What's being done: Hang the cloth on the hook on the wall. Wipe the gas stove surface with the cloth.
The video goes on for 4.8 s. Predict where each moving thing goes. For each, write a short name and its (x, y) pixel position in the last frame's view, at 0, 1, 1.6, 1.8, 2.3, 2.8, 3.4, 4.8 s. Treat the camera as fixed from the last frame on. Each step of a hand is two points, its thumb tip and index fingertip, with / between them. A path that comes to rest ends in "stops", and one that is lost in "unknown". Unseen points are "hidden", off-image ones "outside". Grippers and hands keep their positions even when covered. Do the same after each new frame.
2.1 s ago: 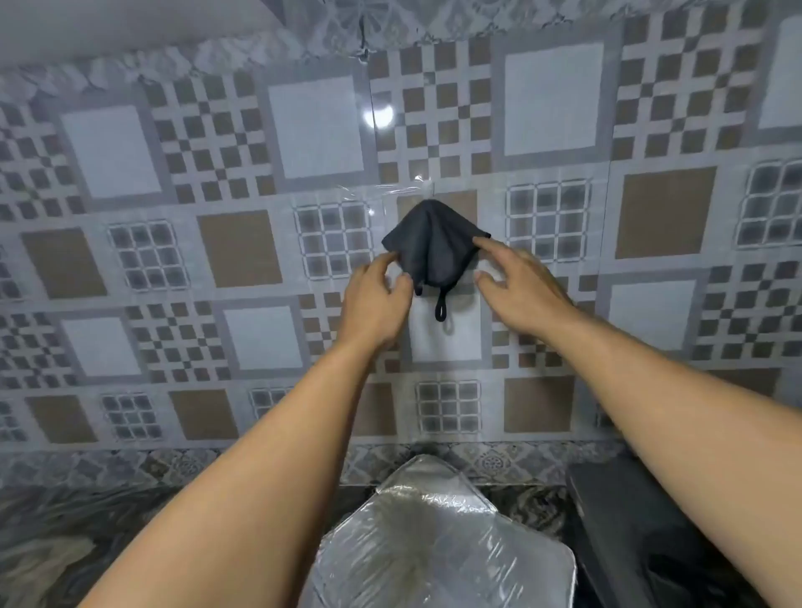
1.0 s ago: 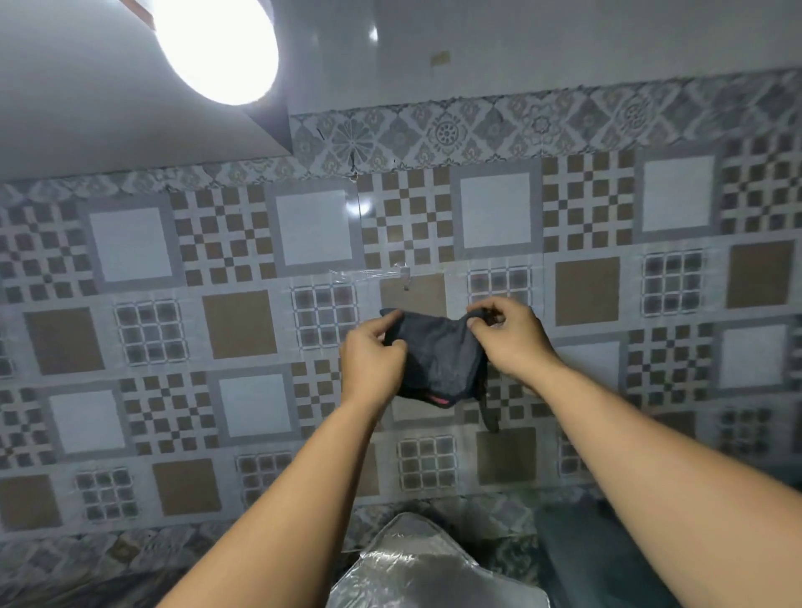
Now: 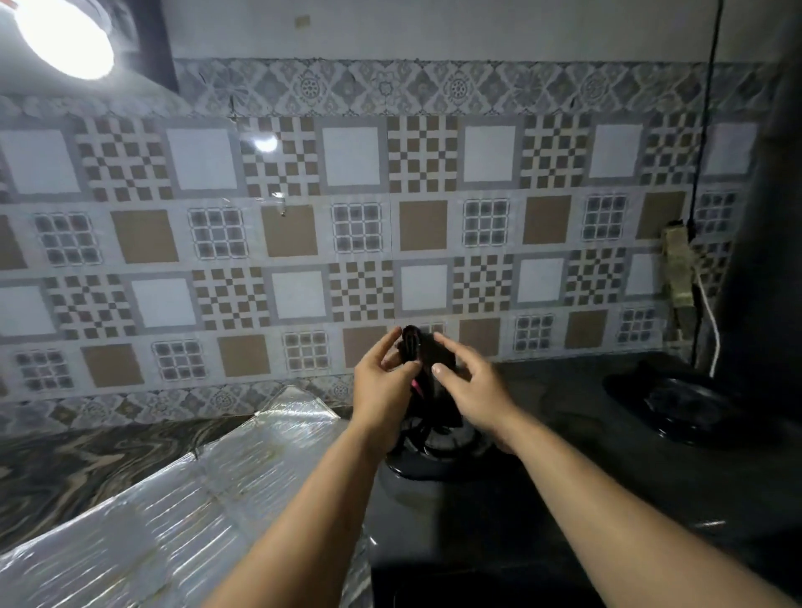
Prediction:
dark grey cloth with loop: (426, 370) (478, 429) (449, 349) (416, 348) (384, 387) (389, 388) (439, 378) (479, 381)
left hand: (419, 367)/(406, 329) (412, 418)/(415, 403) (401, 392)/(379, 378) (389, 391)/(376, 380) (391, 386)/(376, 377) (387, 390)/(375, 379) (388, 383)/(381, 383) (405, 379)/(396, 366)
right hand: (435, 366)/(432, 335) (469, 433)/(477, 390) (442, 355)/(444, 328) (411, 351)/(408, 327) (368, 376)/(354, 364) (377, 382)/(368, 370) (428, 368)/(425, 355) (469, 378)/(458, 360)

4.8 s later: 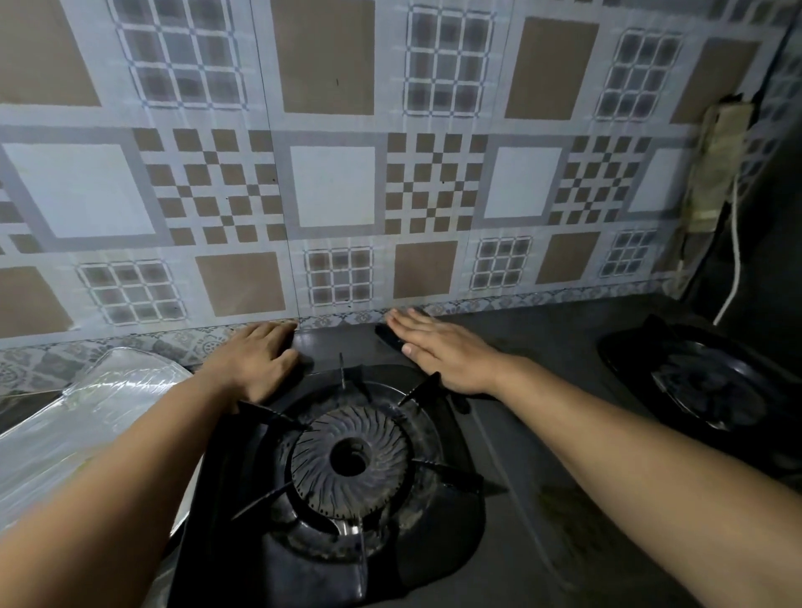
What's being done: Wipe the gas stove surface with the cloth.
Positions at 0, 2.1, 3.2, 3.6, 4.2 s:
dark grey cloth with loop: (420, 351) hidden (502, 388) (541, 402) (594, 442)
left hand: (299, 348)/(293, 319) (437, 330)/(414, 307) (424, 324)/(413, 305) (438, 330)/(414, 305) (447, 336)/(414, 306)
right hand: (404, 346)/(389, 314) (607, 311)/(637, 289) (451, 365)/(442, 330) (518, 382)/(492, 346) (567, 409)/(568, 370)

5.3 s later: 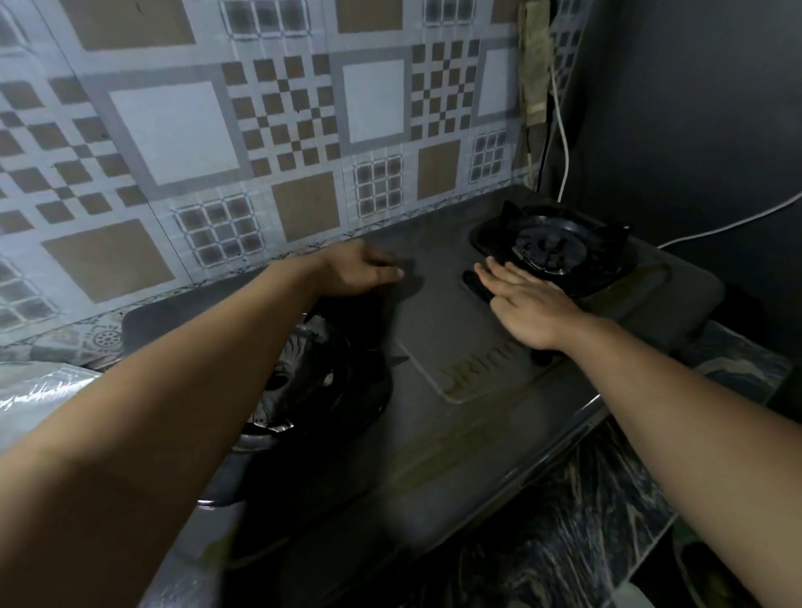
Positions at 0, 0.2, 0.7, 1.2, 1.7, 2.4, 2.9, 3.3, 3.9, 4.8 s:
dark grey cloth with loop: (511, 307) (515, 310) (485, 364) (504, 414) (655, 331) (673, 273) (649, 316) (580, 355) (665, 318) (661, 254)
left hand: (399, 270)/(396, 261) (434, 296)/(426, 265) (430, 290)/(425, 264) (493, 292)/(482, 259) (509, 295)/(490, 264) (513, 292)/(496, 260) (513, 293)/(494, 261) (506, 295)/(492, 263) (509, 295)/(492, 263) (515, 292)/(498, 258)
right hand: (494, 292)/(475, 263) (494, 291)/(485, 262) (453, 348)/(448, 303) (482, 423)/(448, 367) (632, 318)/(615, 287) (650, 262)/(654, 240) (611, 303)/(620, 268) (536, 353)/(528, 302) (648, 307)/(629, 281) (645, 247)/(633, 225)

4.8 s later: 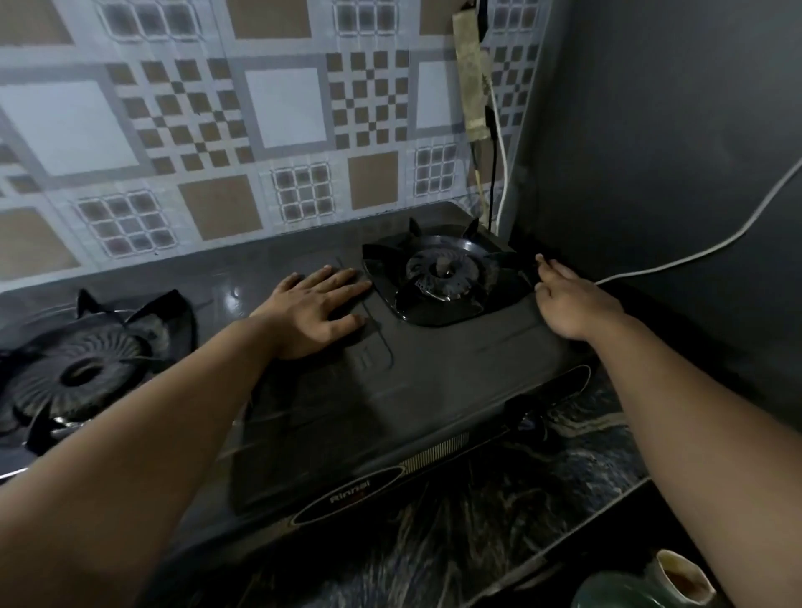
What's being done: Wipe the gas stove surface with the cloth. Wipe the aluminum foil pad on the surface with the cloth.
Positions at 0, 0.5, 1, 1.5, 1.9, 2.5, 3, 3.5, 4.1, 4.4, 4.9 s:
dark grey cloth with loop: (558, 291) (508, 360) (335, 415) (55, 535) (59, 533) outside outside outside outside outside hidden
left hand: (362, 316)/(370, 278) (284, 336)/(306, 306) outside/(37, 355) outside/(42, 377) outside/(42, 374) outside/(40, 376) outside/(47, 375) outside/(16, 361) outside outside unknown
right hand: (537, 281)/(537, 256) (475, 348)/(481, 310) (285, 415)/(322, 353) outside/(48, 449) (33, 564)/(64, 465) outside outside outside outside outside unknown

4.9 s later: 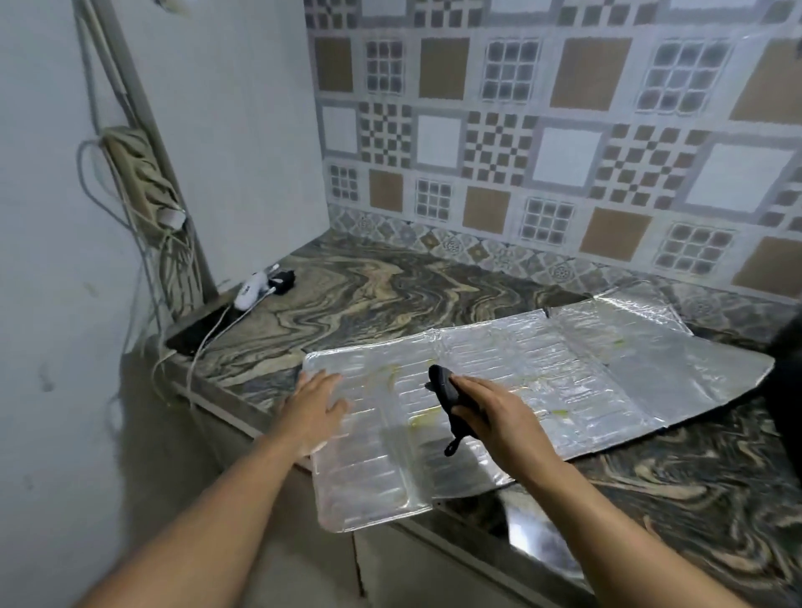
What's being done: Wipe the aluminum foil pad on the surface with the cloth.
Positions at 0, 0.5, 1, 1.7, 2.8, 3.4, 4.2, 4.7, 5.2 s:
dark grey cloth with loop: (451, 399) (379, 357) (356, 389) (351, 396) (415, 370) (463, 358) (539, 336) (568, 334) (624, 336)
left hand: (344, 398)/(338, 373) (315, 369)/(319, 358) (313, 376)/(318, 362) (312, 377)/(318, 360) (371, 376)/(356, 351) (407, 358)/(392, 340) (452, 358)/(433, 335) stops
right hand: (455, 409)/(452, 379) (379, 361)/(375, 339) (345, 380)/(348, 356) (347, 395)/(339, 369) (410, 364)/(405, 343) (458, 349)/(455, 330) (535, 327)/(528, 312) (567, 331)/(555, 315) (621, 328)/(630, 316)

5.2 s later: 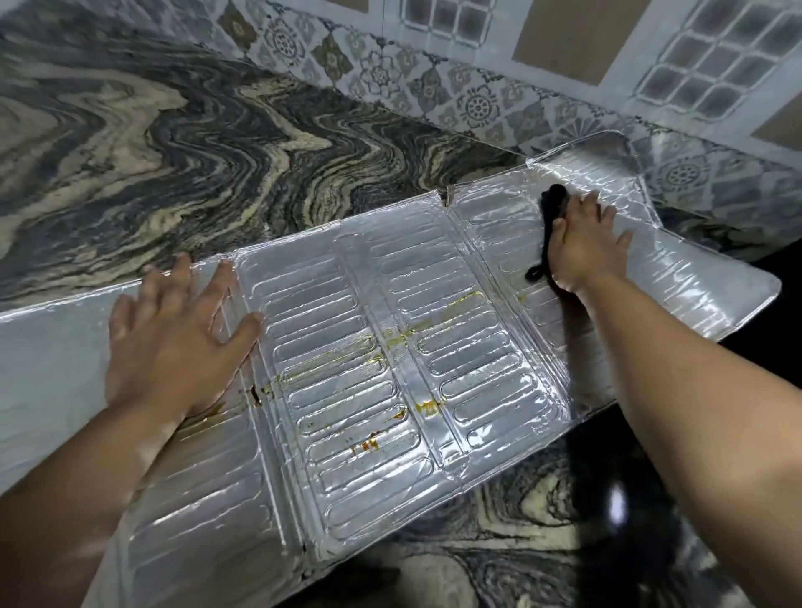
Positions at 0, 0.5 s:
dark grey cloth with loop: (561, 232) (512, 265)
right hand: (560, 220)/(578, 195) (507, 259)/(528, 230)

